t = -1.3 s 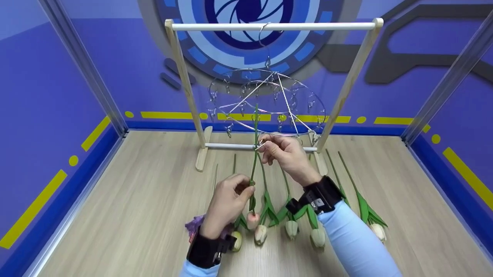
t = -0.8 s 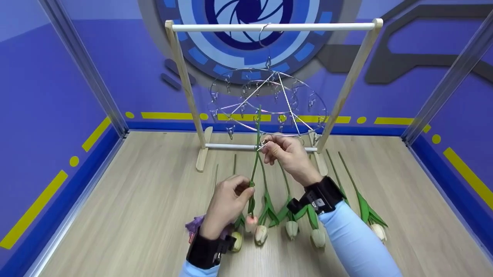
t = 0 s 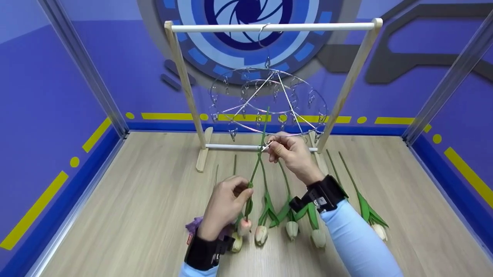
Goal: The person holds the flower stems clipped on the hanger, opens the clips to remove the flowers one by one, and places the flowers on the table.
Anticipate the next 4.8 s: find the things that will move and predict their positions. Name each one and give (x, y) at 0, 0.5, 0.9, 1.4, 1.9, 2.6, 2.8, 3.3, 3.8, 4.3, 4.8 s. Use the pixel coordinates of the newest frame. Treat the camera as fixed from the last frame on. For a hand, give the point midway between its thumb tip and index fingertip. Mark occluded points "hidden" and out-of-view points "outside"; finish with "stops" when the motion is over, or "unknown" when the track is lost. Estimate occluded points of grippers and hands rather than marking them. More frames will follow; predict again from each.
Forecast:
pink tulip with green stem: (254, 174) (254, 173) (254, 174) (254, 174) (257, 175) (255, 172) (254, 173) (245, 172) (233, 172) (220, 165) (210, 165)
left hand: (255, 191) (255, 192) (255, 192) (255, 193) (255, 194) (253, 192) (252, 192) (244, 189) (233, 188) (222, 185) (210, 181)
right hand: (271, 147) (274, 146) (274, 145) (277, 143) (282, 139) (293, 140) (296, 141) (306, 148) (312, 163) (306, 173) (302, 175)

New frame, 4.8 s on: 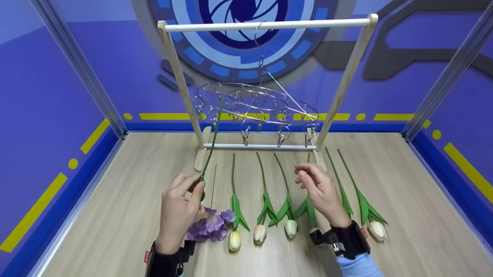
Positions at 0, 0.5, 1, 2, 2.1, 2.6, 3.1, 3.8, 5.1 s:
pink tulip with green stem: (206, 165) (192, 166) (186, 170) (184, 182) (184, 184) (186, 188) (186, 193) (186, 194) (190, 197)
left hand: (207, 181) (195, 180) (189, 181) (187, 190) (186, 191) (188, 194) (188, 197) (187, 200) (190, 219)
right hand: (300, 173) (299, 173) (299, 173) (288, 180) (288, 180) (286, 182) (283, 185) (282, 186) (288, 186)

